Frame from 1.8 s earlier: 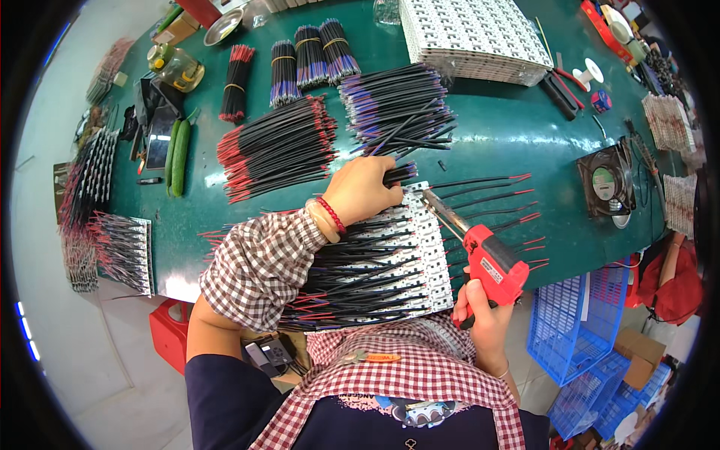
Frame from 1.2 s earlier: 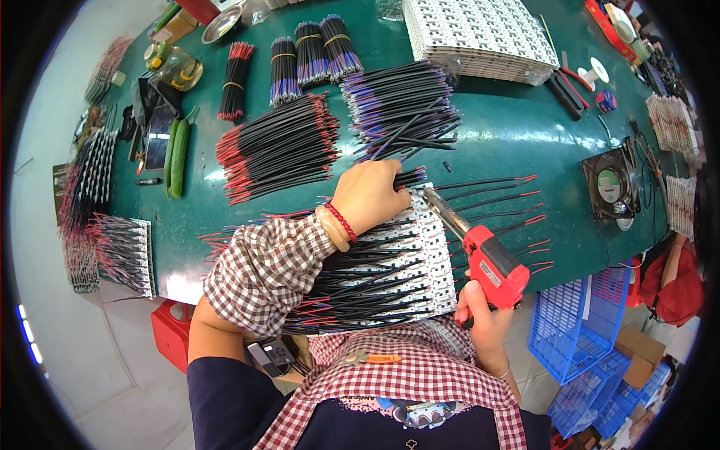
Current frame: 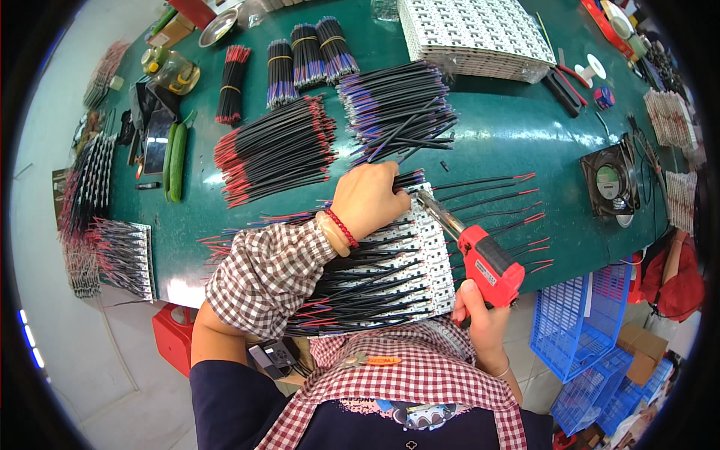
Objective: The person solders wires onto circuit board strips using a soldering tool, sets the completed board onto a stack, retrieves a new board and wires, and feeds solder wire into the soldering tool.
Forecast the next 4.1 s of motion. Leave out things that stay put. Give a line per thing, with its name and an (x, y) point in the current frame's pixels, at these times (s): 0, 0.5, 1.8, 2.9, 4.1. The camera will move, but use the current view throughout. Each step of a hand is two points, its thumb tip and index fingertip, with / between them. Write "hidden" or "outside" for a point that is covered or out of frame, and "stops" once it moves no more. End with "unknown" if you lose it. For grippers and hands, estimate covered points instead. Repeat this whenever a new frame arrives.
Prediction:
red soldering gun: (486, 259) (493, 264) (524, 284) (491, 279) (491, 277)
handful of purple-tipped black wires: (403, 180) (403, 180) (402, 160) (404, 197) (405, 198)
left hand: (401, 192)/(388, 183) (399, 193)/(388, 187) (398, 172)/(396, 157) (402, 208)/(387, 197) (404, 208)/(390, 194)
right hand: (465, 283)/(461, 290) (472, 288)/(470, 275) (499, 306)/(498, 284) (468, 302)/(467, 287) (470, 299)/(463, 292)

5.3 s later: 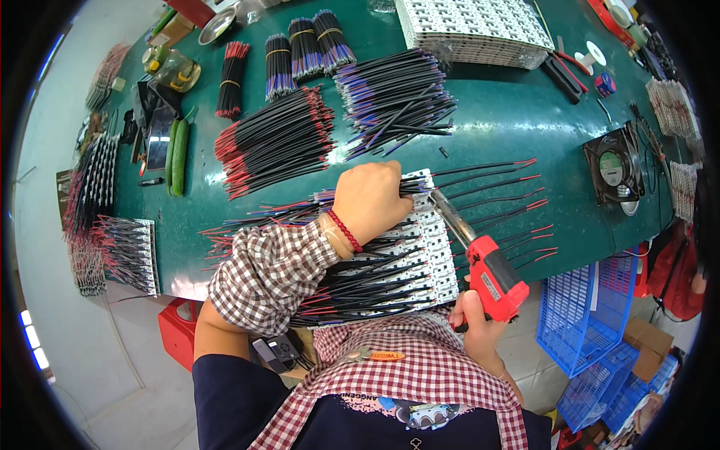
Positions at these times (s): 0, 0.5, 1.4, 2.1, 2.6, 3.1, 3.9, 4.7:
red soldering gun: (493, 270) (488, 271) (473, 279) (491, 279) (496, 292) (482, 286) (497, 287) (487, 287)
handful of purple-tipped black wires: (406, 186) (405, 185) (408, 190) (410, 190) (412, 201) (414, 196) (415, 196) (420, 203)
left hand: (405, 196)/(389, 183) (405, 197)/(389, 185) (405, 200)/(392, 187) (404, 198)/(392, 187) (404, 214)/(399, 196) (411, 208)/(396, 198) (406, 206)/(397, 199) (410, 214)/(405, 200)
right hand: (469, 293)/(468, 279) (467, 294)/(466, 280) (451, 300)/(460, 293) (463, 303)/(468, 291) (471, 312)/(474, 291) (460, 307)/(461, 298) (471, 307)/(473, 288) (462, 309)/(463, 307)

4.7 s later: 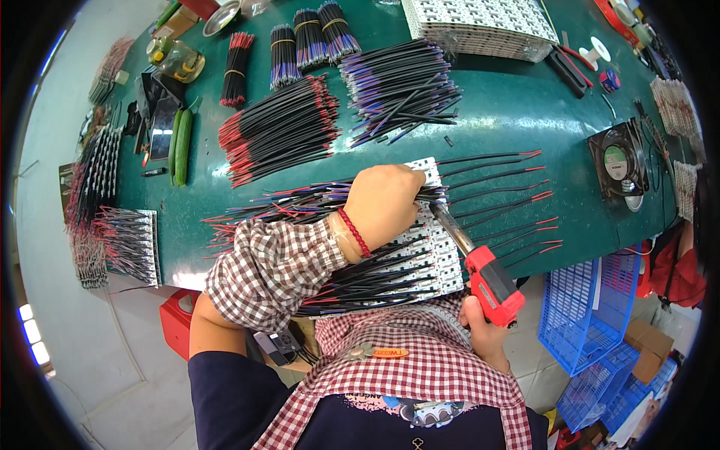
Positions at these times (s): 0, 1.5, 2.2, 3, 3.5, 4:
red soldering gun: (491, 279) (512, 296) (490, 289) (492, 287) (492, 294) (493, 293)
right hand: (465, 301)/(467, 299) (485, 315)/(487, 292) (464, 309)/(462, 310) (467, 308)/(465, 308) (469, 314)/(474, 294) (465, 315)/(464, 314)

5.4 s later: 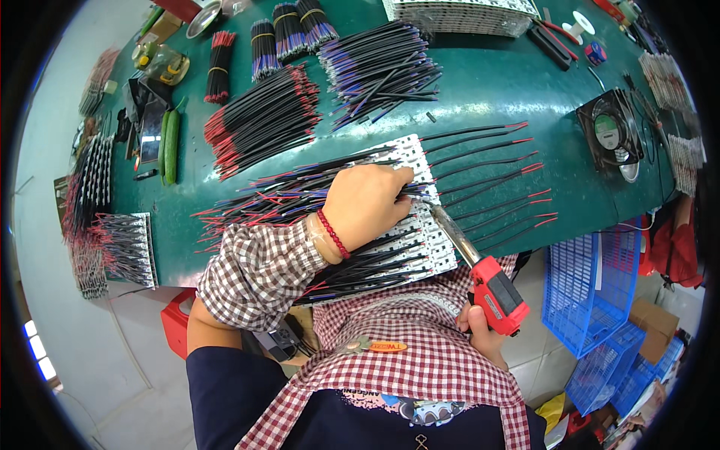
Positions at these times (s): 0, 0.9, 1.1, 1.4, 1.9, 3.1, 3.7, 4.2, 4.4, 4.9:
red soldering gun: (496, 288) (489, 282) (498, 284) (497, 288) (488, 282) (488, 287) (512, 298) (509, 293) (509, 294) (496, 292)
handful of purple-tipped black wires: (408, 189) (415, 187) (415, 187) (415, 189) (416, 190) (421, 194) (397, 183) (381, 235) (414, 204) (411, 200)
left hand: (406, 199)/(401, 186) (406, 199)/(400, 186) (405, 199)/(399, 185) (408, 199)/(398, 188) (407, 197)/(398, 190) (410, 205)/(399, 193) (386, 195)/(381, 186) (387, 242)/(380, 228) (408, 214)/(404, 200) (410, 209)/(403, 198)
right hand: (471, 307)/(465, 316) (461, 304)/(459, 303) (470, 304)/(464, 309) (470, 306)/(465, 314) (464, 302)/(460, 304) (464, 306)/(461, 303) (487, 316)/(480, 306) (484, 314)/(485, 288) (486, 313)/(478, 315) (471, 313)/(466, 319)

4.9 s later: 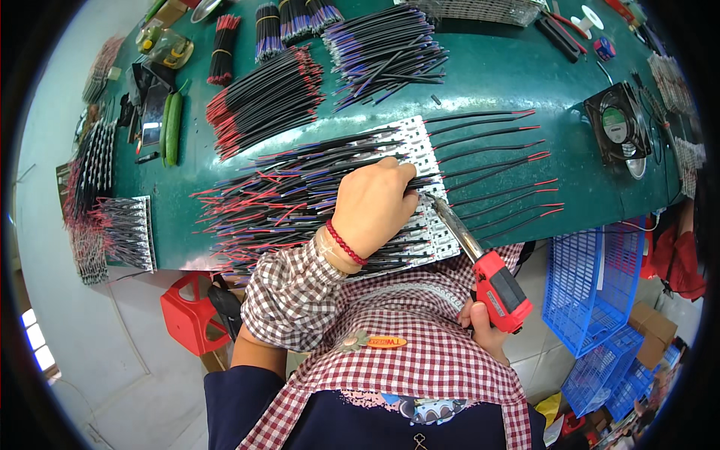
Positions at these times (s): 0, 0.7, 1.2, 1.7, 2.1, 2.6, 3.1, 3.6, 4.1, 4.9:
red soldering gun: (498, 283) (497, 283) (501, 289) (494, 290) (508, 296) (515, 304) (501, 302) (491, 299) (492, 300) (494, 305)
handful of purple-tipped black wires: (414, 183) (422, 184) (424, 191) (423, 194) (423, 195) (415, 195) (416, 203) (423, 202) (426, 202) (425, 213)
left hand: (412, 193)/(406, 181) (414, 194)/(407, 185) (412, 199)/(405, 190) (414, 203)/(407, 193) (413, 203)/(407, 193) (415, 200)/(414, 190) (412, 210)/(408, 200) (414, 208)/(410, 200) (416, 207)/(410, 199) (414, 217)/(408, 207)
right hand: (472, 303)/(467, 310) (472, 303)/(467, 307) (474, 309)/(469, 311) (465, 312)/(465, 302) (479, 314)/(478, 305) (487, 322)/(491, 295) (470, 320)/(468, 320) (461, 318)/(464, 313) stops

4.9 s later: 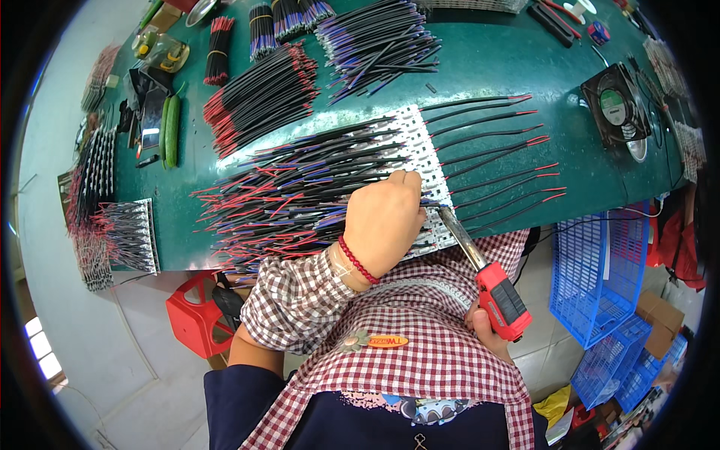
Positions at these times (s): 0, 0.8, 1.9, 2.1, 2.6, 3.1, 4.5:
red soldering gun: (499, 295) (497, 293) (518, 310) (514, 309) (501, 302) stops
handful of purple-tipped black wires: (425, 202) (425, 203) (404, 208) (406, 209) (420, 208) (424, 208) (428, 212)
right hand: (468, 314)/(470, 308) (468, 313)/(473, 309) (487, 326)/(491, 301) (485, 325)/(487, 303) (470, 319)/(471, 319) stops

